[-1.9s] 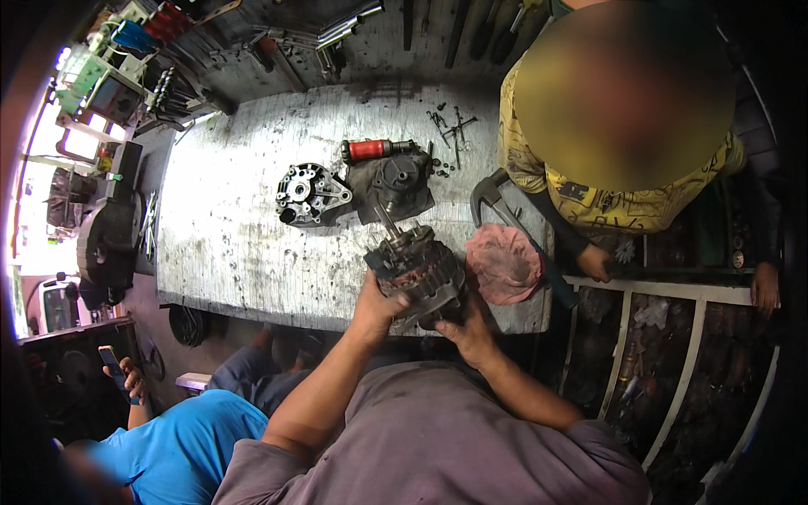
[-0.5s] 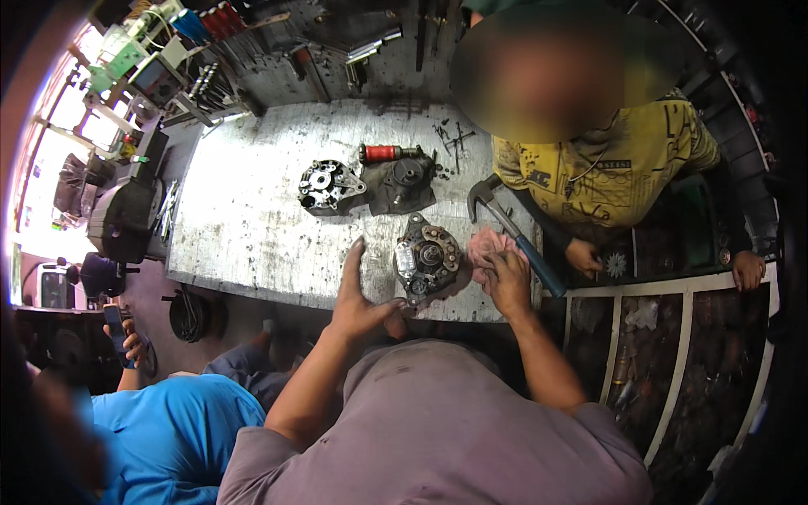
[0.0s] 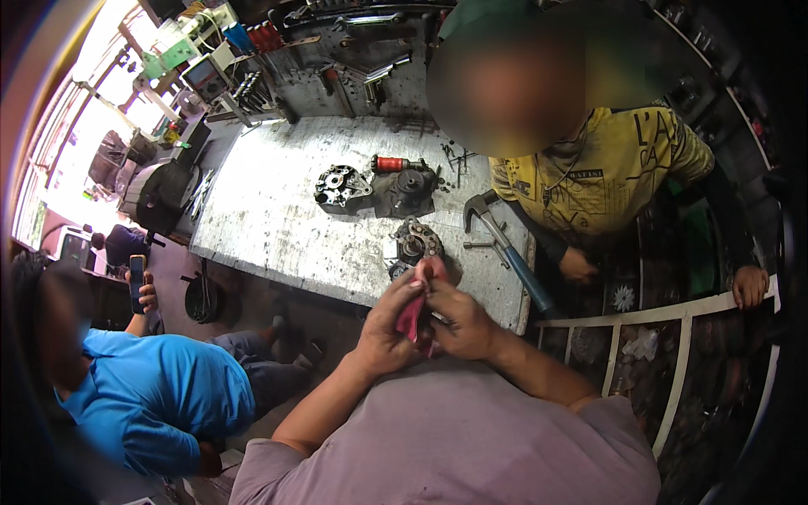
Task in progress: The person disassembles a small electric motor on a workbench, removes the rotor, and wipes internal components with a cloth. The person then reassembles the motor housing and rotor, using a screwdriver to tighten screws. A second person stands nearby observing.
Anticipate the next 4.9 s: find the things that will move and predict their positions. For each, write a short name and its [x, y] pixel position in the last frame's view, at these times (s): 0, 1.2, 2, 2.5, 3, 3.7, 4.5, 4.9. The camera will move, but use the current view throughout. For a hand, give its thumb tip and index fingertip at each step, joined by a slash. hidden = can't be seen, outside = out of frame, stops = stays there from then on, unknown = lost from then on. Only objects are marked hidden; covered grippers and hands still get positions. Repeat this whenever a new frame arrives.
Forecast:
red cloth: [417, 307] [372, 264] [331, 244] stops
left hand: [429, 325]/[422, 284] [379, 244]/[372, 227] [407, 299]/[400, 227] [412, 293]/[402, 226] [405, 289]/[398, 225] [404, 261]/[390, 256] [404, 265]/[388, 238] [360, 288]/[340, 268]
right hand: [424, 325]/[411, 303] [484, 315]/[481, 293] [421, 301]/[453, 239] [414, 291]/[437, 235] [423, 294]/[443, 234] [423, 295]/[442, 236] [418, 296]/[437, 229] [431, 305]/[453, 243]

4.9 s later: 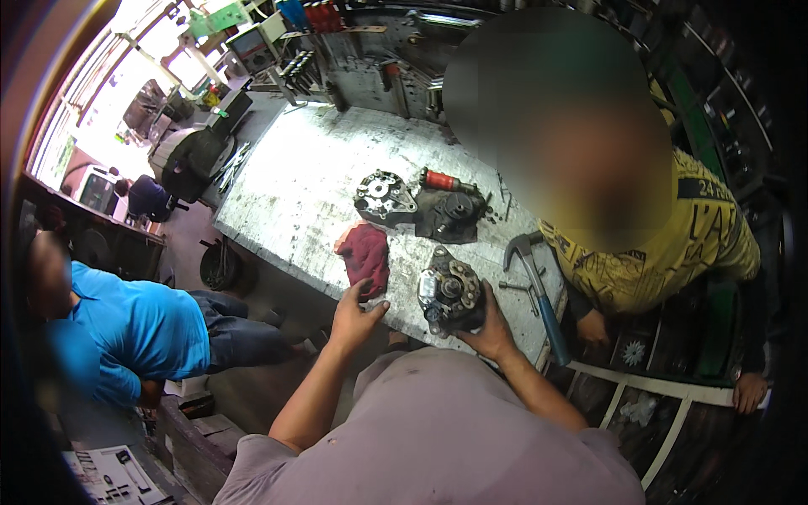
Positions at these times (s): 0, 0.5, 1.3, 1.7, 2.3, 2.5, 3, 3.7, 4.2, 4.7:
motor assembly with rotor shaft: [449, 292] [472, 299] [466, 298] [452, 304] [445, 293] [445, 294] [452, 291] [458, 292] [455, 292] [446, 289]
left hand: [385, 304]/[367, 279] [384, 289]/[380, 259] [428, 309]/[470, 250] [425, 338]/[440, 282] [436, 323]/[410, 314] [436, 324]/[408, 316] [433, 301]/[413, 312] [439, 308]/[424, 308] [440, 309]/[424, 308] [444, 309]/[446, 295]
right hand: [452, 335]/[488, 277] [466, 336]/[483, 290] [443, 330]/[480, 300] [451, 342]/[466, 298] [486, 284]/[475, 299] [492, 278]/[477, 295] [456, 330]/[475, 309] [456, 331]/[487, 306] [477, 326]/[514, 300] [473, 297]/[484, 288]

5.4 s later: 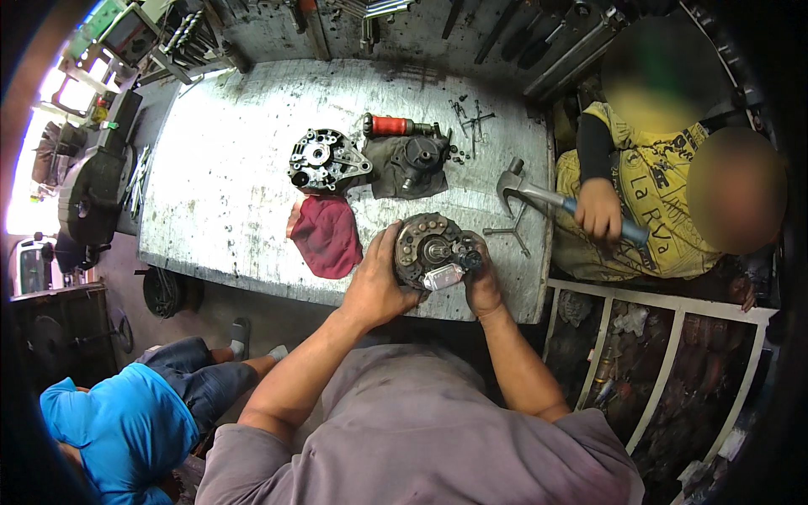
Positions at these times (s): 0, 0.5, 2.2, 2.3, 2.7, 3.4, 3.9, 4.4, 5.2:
red cloth: [326, 235] [329, 227] [502, 268] [504, 261] stops
left hand: [420, 290]/[393, 219] [339, 255]/[333, 228] [378, 278]/[386, 209] [369, 275]/[374, 209] [244, 206]/[230, 190] [246, 203]/[233, 189] [248, 203]/[235, 190] [252, 200]/[225, 172] [125, 154]/[69, 146]
right hand: [479, 247]/[459, 231] [451, 299]/[487, 260] [475, 285]/[498, 270] [473, 280]/[496, 266] [478, 264]/[499, 260] [482, 263]/[501, 260] [483, 261]/[502, 259] stops

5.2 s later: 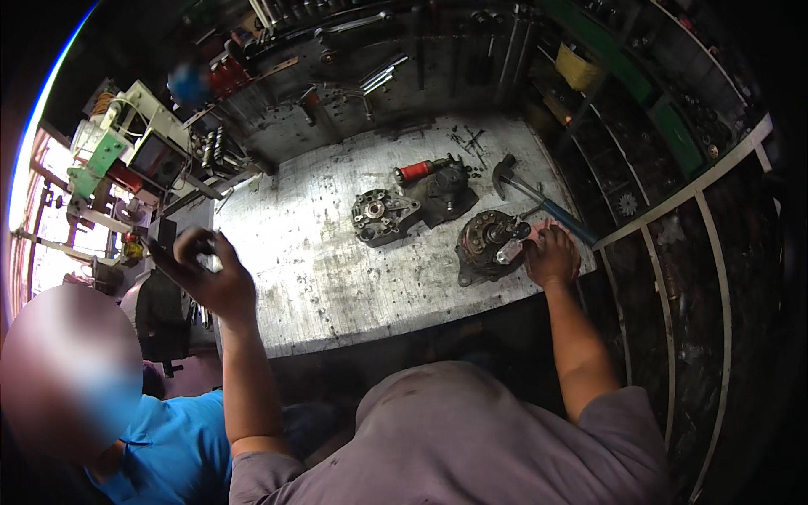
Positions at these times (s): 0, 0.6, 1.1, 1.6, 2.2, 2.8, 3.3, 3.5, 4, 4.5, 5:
left hand: [224, 234]/[166, 228] [237, 237]/[196, 239] [319, 283]/[287, 265] [325, 285]/[309, 271] stops

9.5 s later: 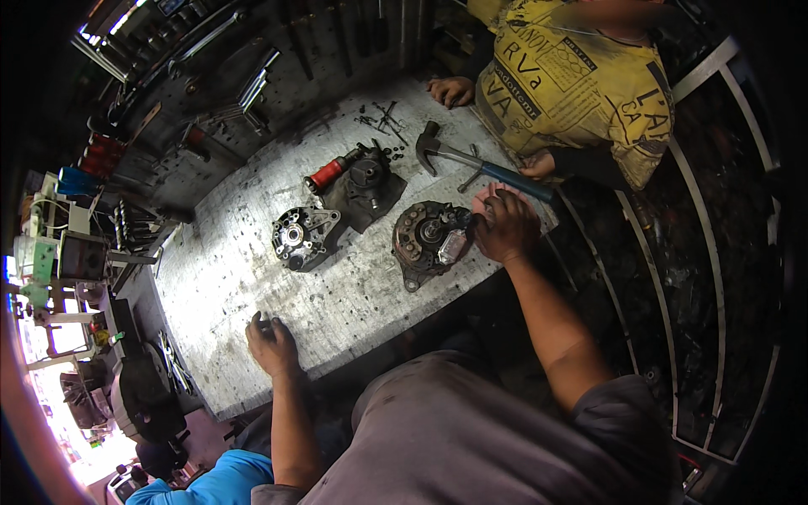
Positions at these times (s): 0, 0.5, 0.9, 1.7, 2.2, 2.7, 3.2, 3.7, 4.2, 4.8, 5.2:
motor assembly with rotor shaft: [431, 237] [431, 237] [431, 237] [431, 237] [431, 237] [431, 237] [431, 237] [431, 237] [430, 237] [417, 240] [414, 250]
left hand: [274, 321]/[260, 313] [274, 321]/[260, 313] [276, 321]/[263, 313] [282, 317]/[267, 309] [281, 317]/[265, 309] [280, 318]/[265, 310] [283, 316]/[267, 308] [281, 320]/[264, 311] [443, 299]/[382, 258] [455, 268]/[390, 249] [436, 266]/[397, 264]
right hand: [481, 213]/[490, 199] [481, 212]/[491, 198] [483, 214]/[493, 198] [492, 209]/[497, 194] [485, 211]/[494, 195] [483, 212]/[492, 196] [483, 210]/[491, 194] [479, 212]/[489, 192] [463, 261]/[441, 198] [457, 265]/[420, 216] [445, 259]/[420, 223]

